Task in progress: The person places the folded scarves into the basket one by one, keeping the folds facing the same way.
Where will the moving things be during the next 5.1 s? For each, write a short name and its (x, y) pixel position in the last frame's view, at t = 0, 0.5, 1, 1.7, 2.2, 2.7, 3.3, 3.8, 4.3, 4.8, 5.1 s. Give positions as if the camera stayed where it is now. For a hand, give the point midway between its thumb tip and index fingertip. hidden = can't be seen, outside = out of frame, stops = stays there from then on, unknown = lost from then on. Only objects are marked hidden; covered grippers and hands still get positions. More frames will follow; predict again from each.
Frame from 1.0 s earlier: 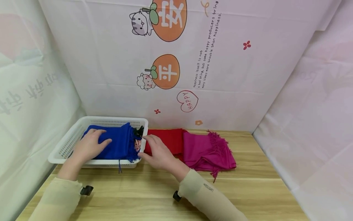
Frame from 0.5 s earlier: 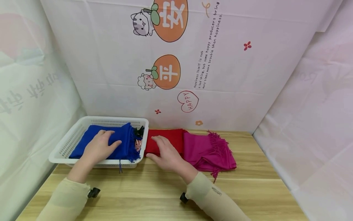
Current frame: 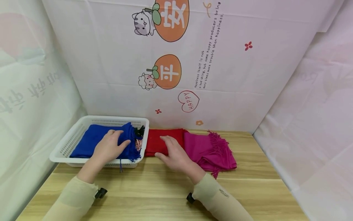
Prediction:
left hand: (129, 136) (138, 137) (146, 138) (162, 140) (175, 142) (181, 144) (187, 145) (189, 145) (192, 147) stops
right hand: (162, 146) (170, 144) (178, 143) (193, 138) (204, 137) (213, 137) (217, 140) (220, 141) (221, 147) stops

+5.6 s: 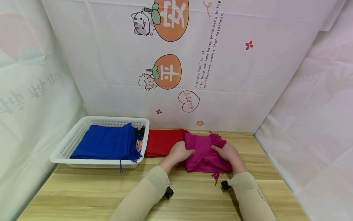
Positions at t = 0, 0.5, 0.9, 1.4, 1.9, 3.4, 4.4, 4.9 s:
magenta fringed scarf: (208, 153) (208, 154) (208, 154) (208, 154) (208, 154) (207, 155) (204, 153) (200, 151)
left hand: (193, 149) (194, 147) (195, 149) (195, 150) (196, 149) (195, 146) (191, 142) (187, 141)
right hand: (222, 147) (222, 146) (222, 147) (221, 147) (220, 146) (215, 145) (213, 142) (209, 141)

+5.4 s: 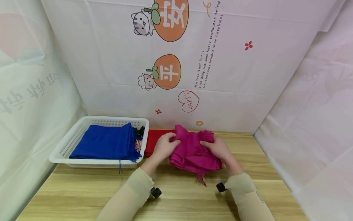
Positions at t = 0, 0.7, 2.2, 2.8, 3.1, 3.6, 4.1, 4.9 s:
magenta fringed scarf: (195, 150) (190, 149) (173, 147) (165, 147) (160, 146) (152, 145) (142, 143) (126, 139)
left hand: (182, 138) (177, 135) (159, 134) (150, 134) (146, 134) (137, 132) (128, 130) (110, 127)
right hand: (205, 140) (202, 140) (188, 139) (181, 139) (176, 138) (169, 137) (161, 135) (146, 131)

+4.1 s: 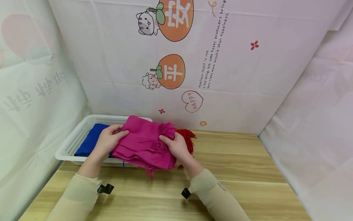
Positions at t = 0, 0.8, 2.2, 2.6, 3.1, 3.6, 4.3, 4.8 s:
magenta fringed scarf: (146, 142) (129, 138) (112, 135) (110, 135) (110, 136) (109, 137) stops
left hand: (131, 129) (114, 126) (97, 125) (96, 126) (94, 126) (94, 126) (92, 128) (96, 130)
right hand: (165, 135) (150, 130) (133, 127) (132, 126) (131, 128) (133, 127) (133, 128) (132, 130)

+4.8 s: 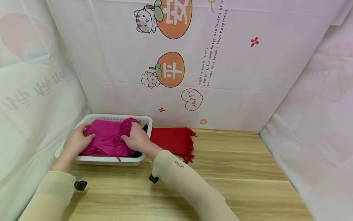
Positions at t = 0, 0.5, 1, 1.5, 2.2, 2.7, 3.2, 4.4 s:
left hand: (96, 130) (108, 134) (109, 137) (109, 141) stops
right hand: (131, 129) (127, 129) (121, 135) (121, 139) (124, 143) (124, 144) unknown

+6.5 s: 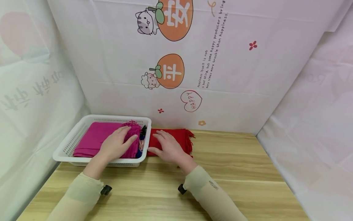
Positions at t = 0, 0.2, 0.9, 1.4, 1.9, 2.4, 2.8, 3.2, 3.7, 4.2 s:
left hand: (137, 132) (140, 132) (150, 132) (159, 132) (166, 132) (171, 132) (173, 132) (174, 135) (173, 139) (174, 142)

